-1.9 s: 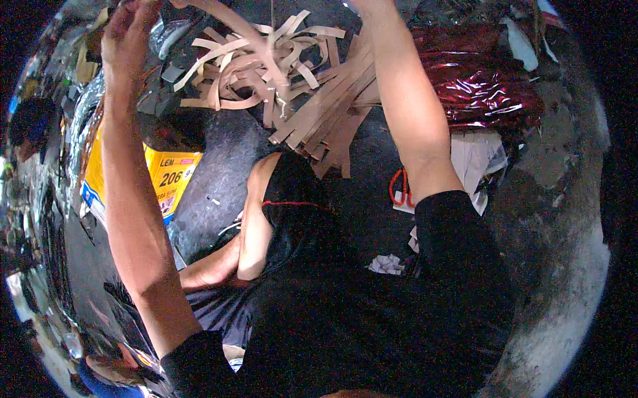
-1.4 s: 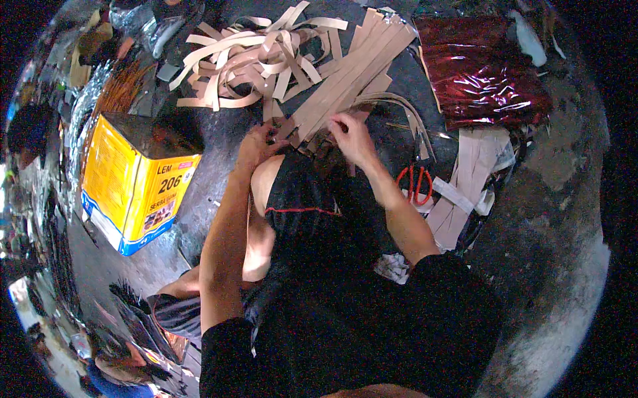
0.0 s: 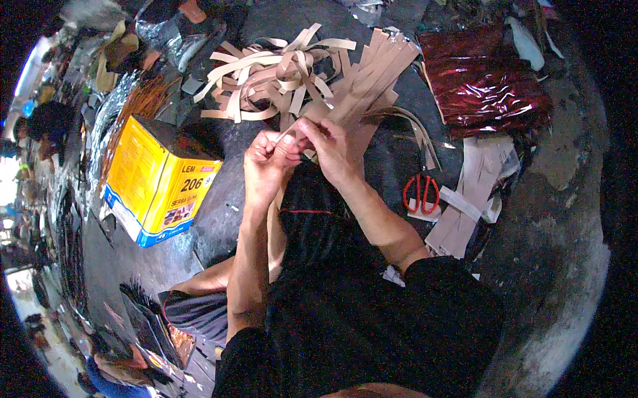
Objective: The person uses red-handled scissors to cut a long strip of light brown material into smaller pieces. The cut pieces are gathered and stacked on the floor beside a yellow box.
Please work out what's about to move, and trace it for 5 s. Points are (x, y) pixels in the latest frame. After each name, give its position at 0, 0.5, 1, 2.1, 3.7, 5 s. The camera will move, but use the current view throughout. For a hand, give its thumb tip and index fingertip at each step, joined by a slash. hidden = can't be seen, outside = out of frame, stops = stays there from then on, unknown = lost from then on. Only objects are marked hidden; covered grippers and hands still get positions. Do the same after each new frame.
light brown strip: (311, 117) (301, 129) (305, 133) (272, 155) hidden hidden
light brown strip: hidden hidden hidden hidden (324, 124) (222, 210)
left hand: (289, 136)/(287, 137) (264, 127)/(274, 143) (278, 150)/(283, 152) (239, 186)/(233, 184) (281, 155)/(282, 146) (122, 263)/(123, 269)
right hand: (304, 124)/(300, 127) (302, 129)/(297, 135) (303, 144)/(314, 141) (342, 107)/(338, 111) (327, 139)/(323, 133) (437, 85)/(432, 79)

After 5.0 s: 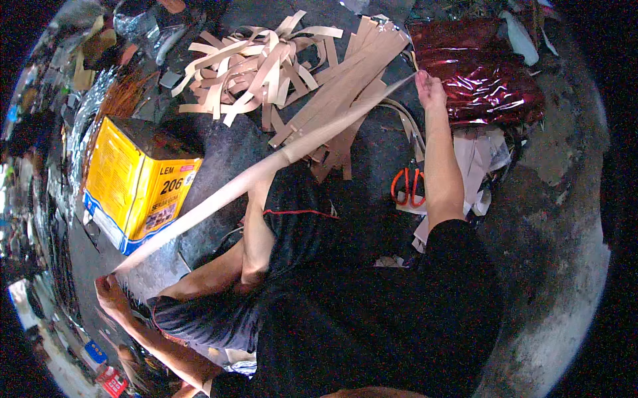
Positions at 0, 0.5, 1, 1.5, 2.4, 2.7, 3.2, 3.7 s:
light brown strip: (204, 209) (208, 122) hidden hidden hidden hidden hidden hidden
light brown strip: (349, 117) (318, 13) hidden hidden hidden hidden hidden hidden
light brown strip: hidden hidden hidden (316, 105) (338, 86) (339, 86) (210, 155) (182, 177)
light brown strip: hidden hidden hidden hidden hidden hidden (349, 81) (336, 44)
left hand: (108, 272)/(110, 277) (143, 46)/(159, 48) (208, 138)/(209, 125) (291, 127)/(288, 120) (302, 114)/(305, 116) (310, 116)/(312, 117) (127, 235)/(124, 240) (103, 107)/(116, 106)
right hand: (427, 75)/(422, 69) outside (314, 120)/(310, 113) (316, 110)/(315, 108) (313, 118)/(317, 113) (320, 121)/(324, 116) (440, 70)/(430, 66) outside

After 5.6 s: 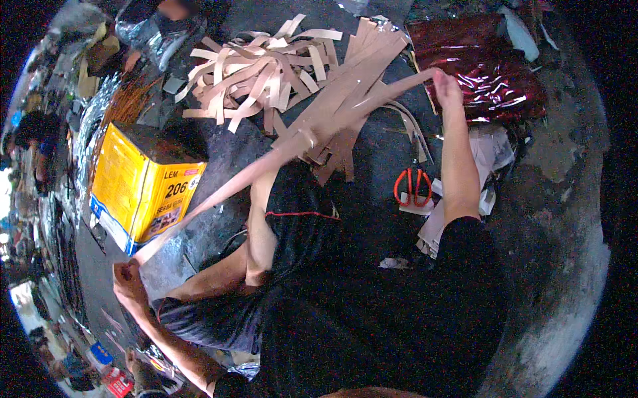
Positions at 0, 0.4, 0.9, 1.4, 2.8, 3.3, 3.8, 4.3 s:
light brown strip: (224, 191) (179, 170) hidden hidden hidden hidden hidden hidden
light brown strip: (369, 102) (352, 90) hidden hidden hidden hidden hidden hidden
light brown strip: hidden hidden hidden (309, 111) (203, 196) (217, 49) hidden hidden
light brown strip: hidden hidden hidden hidden (394, 122) (248, 6) hidden hidden
left hand: (132, 261)/(128, 271) (110, 144)/(132, 136) (200, 137)/(201, 123) (283, 118)/(285, 112) (113, 235)/(119, 236) (137, 56)/(133, 47) (288, 121)/(276, 98) (267, 155)/(267, 153)
right hand: (442, 69)/(436, 68) outside (320, 117)/(314, 105) (318, 91)/(317, 89) (429, 53)/(416, 53) outside (324, 93)/(322, 92) (322, 84)/(321, 77)

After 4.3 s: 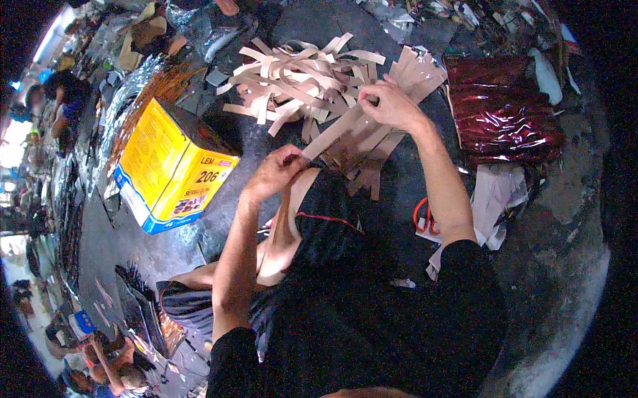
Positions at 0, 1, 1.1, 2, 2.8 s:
light brown strip: (339, 127) (265, 155) (253, 189) hidden hidden
light brown strip: hidden (354, 110) (374, 126) hidden hidden
left hand: (303, 162)/(303, 159) (201, 198)/(197, 196) (168, 231)/(163, 231) (219, 118)/(215, 104) (337, 130)/(339, 128)
right hand: (365, 104)/(364, 97) (407, 94)/(400, 95) (447, 100)/(443, 99) (374, 85)/(376, 81) (399, 85)/(398, 83)

